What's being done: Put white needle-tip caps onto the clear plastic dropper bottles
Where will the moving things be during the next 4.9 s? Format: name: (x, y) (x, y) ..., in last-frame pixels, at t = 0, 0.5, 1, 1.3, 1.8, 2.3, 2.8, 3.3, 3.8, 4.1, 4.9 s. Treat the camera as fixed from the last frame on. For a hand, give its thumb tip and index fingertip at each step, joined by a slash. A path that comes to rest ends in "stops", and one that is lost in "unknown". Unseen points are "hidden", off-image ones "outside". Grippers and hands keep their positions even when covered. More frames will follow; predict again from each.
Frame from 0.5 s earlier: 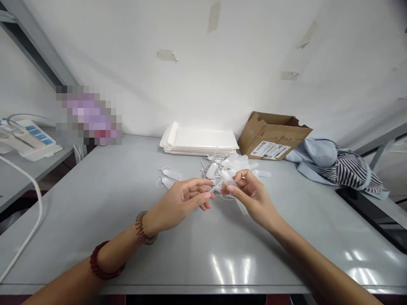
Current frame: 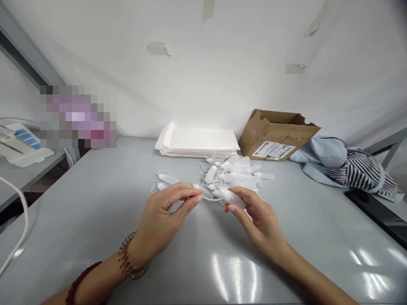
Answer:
clear dropper bottle with white cap: (230, 198) (225, 211) (224, 213) (225, 212) (225, 211) (224, 213) (226, 212) (225, 214) (225, 214) (225, 214) (169, 184)
left hand: (200, 198)/(204, 197) (203, 203)/(208, 205) (203, 202)/(204, 206) (203, 202)/(204, 205) (204, 203)/(205, 208) (202, 206)/(207, 212) (204, 206)/(210, 212) (203, 206)/(210, 215) (202, 206)/(209, 215) (203, 206)/(210, 214) (162, 165)/(160, 186)
right hand: (231, 207)/(229, 191) (226, 220)/(220, 204) (225, 223)/(218, 205) (225, 222)/(219, 206) (229, 219)/(218, 202) (230, 222)/(219, 207) (231, 221)/(221, 206) (230, 222)/(220, 209) (229, 223)/(220, 210) (229, 222)/(220, 209) (240, 199)/(238, 199)

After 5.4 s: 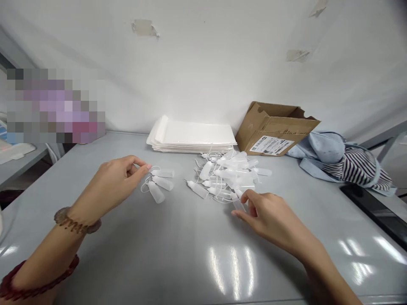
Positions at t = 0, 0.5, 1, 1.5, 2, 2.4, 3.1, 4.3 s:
clear dropper bottle with white cap: (238, 204) (234, 210) (234, 206) (219, 210) (222, 210) (222, 210) (223, 210) (217, 217)
left hand: (155, 165)/(152, 174) (196, 206)/(197, 208) (196, 202)/(197, 227) (195, 204)/(199, 218) (193, 206)/(201, 215) (194, 205)/(202, 214) (194, 205)/(201, 217) (182, 216)/(191, 228)
right hand: (238, 209)/(245, 207) (234, 216)/(250, 226) (229, 208)/(238, 214) (223, 218)/(218, 207) (230, 218)/(220, 205) (230, 218)/(220, 206) (232, 219)/(221, 205) (226, 226)/(213, 216)

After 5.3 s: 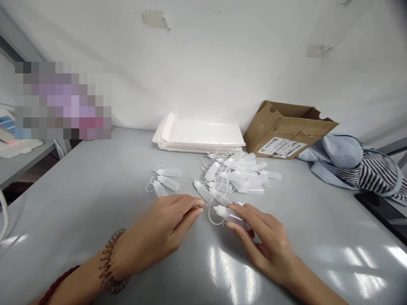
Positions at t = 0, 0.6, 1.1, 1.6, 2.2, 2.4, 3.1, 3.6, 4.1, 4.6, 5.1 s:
clear dropper bottle with white cap: (231, 217) (226, 221) (221, 227) (222, 231) (222, 230) (222, 227) (177, 177) stops
clear dropper bottle with white cap: (247, 209) (247, 209) (247, 209) (247, 209) (247, 209) (247, 209) (250, 211) (249, 216) (238, 217) (235, 225) (230, 228)
right hand: (235, 225)/(227, 211) (233, 228)/(223, 212) (232, 229)/(220, 219) (232, 232)/(220, 224) (231, 232)/(218, 224) (231, 231)/(220, 219) (239, 213)/(240, 207) (244, 221)/(241, 214) (234, 222)/(233, 213) (230, 229)/(228, 219) (227, 236)/(224, 223)

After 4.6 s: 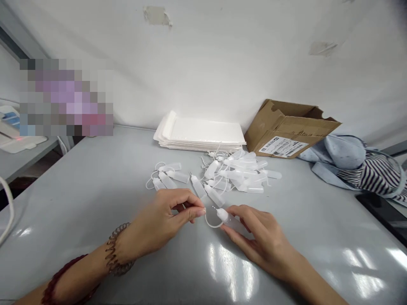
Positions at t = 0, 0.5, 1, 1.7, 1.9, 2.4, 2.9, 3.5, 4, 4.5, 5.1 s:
clear dropper bottle with white cap: (233, 222) (228, 224) (229, 224) (230, 227) (229, 227) (230, 226) (230, 224) (231, 220) (230, 218) (227, 220) (173, 180)
left hand: (204, 208)/(203, 219) (207, 210)/(204, 222) (206, 210)/(204, 222) (205, 210)/(203, 221) (204, 213)/(202, 225) (206, 214)/(208, 221) (205, 208)/(206, 216) (200, 206)/(213, 207) (204, 210)/(210, 225) (208, 207)/(211, 214) (160, 168)/(151, 181)
right hand: (228, 226)/(226, 216) (224, 233)/(223, 220) (224, 232)/(222, 218) (228, 234)/(220, 216) (229, 234)/(219, 219) (227, 235)/(220, 223) (225, 232)/(218, 217) (226, 226)/(220, 211) (225, 225)/(219, 209) (222, 227)/(215, 212) (225, 210)/(210, 199)

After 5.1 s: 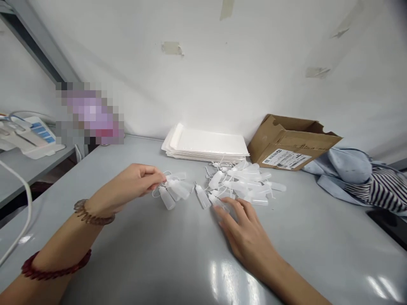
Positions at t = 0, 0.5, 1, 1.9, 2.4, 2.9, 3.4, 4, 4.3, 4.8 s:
clear dropper bottle with white cap: (219, 206) (226, 208) (234, 215) (236, 217) (234, 223) (232, 226) (230, 226) (230, 225) (227, 228) (232, 225)
clear dropper bottle with white cap: hidden hidden (227, 224) (217, 236) stops
left hand: (168, 177)/(159, 190) (182, 183)/(183, 181) (210, 224)/(219, 205) (205, 206)/(204, 208) (208, 214)/(211, 216) (211, 216)/(209, 218) (211, 217)/(209, 217) (211, 219)/(215, 227) (210, 223)/(214, 232) (209, 213)/(208, 220)
right hand: (229, 222)/(214, 210) (242, 224)/(225, 220) (245, 222)/(237, 209) (242, 216)/(226, 212) (232, 224)/(224, 225) (234, 224)/(224, 231) (232, 225)/(223, 229) (234, 222)/(224, 231) (230, 224)/(222, 233) (239, 219)/(226, 226)

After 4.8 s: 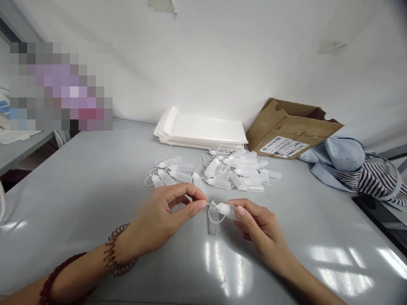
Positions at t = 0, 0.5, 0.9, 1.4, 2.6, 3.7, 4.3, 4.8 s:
clear dropper bottle with white cap: (230, 212) (229, 219) (231, 221) (230, 221) (231, 221) (229, 218) (210, 187) (158, 194)
clear dropper bottle with white cap: (214, 222) (214, 222) (214, 222) (214, 222) (214, 222) (214, 222) (214, 222) (221, 211)
left hand: (206, 201)/(205, 207) (209, 213)/(209, 218) (210, 216)/(210, 222) (210, 217)/(208, 224) (211, 216)/(214, 227) (211, 213)/(210, 227) (192, 183)/(187, 194) (170, 172)/(165, 176)
right hand: (236, 206)/(223, 213) (234, 214)/(219, 220) (237, 217)/(223, 223) (236, 218)/(223, 224) (237, 215)/(223, 223) (237, 213)/(223, 222) (236, 205)/(228, 199) (217, 217)/(213, 200)

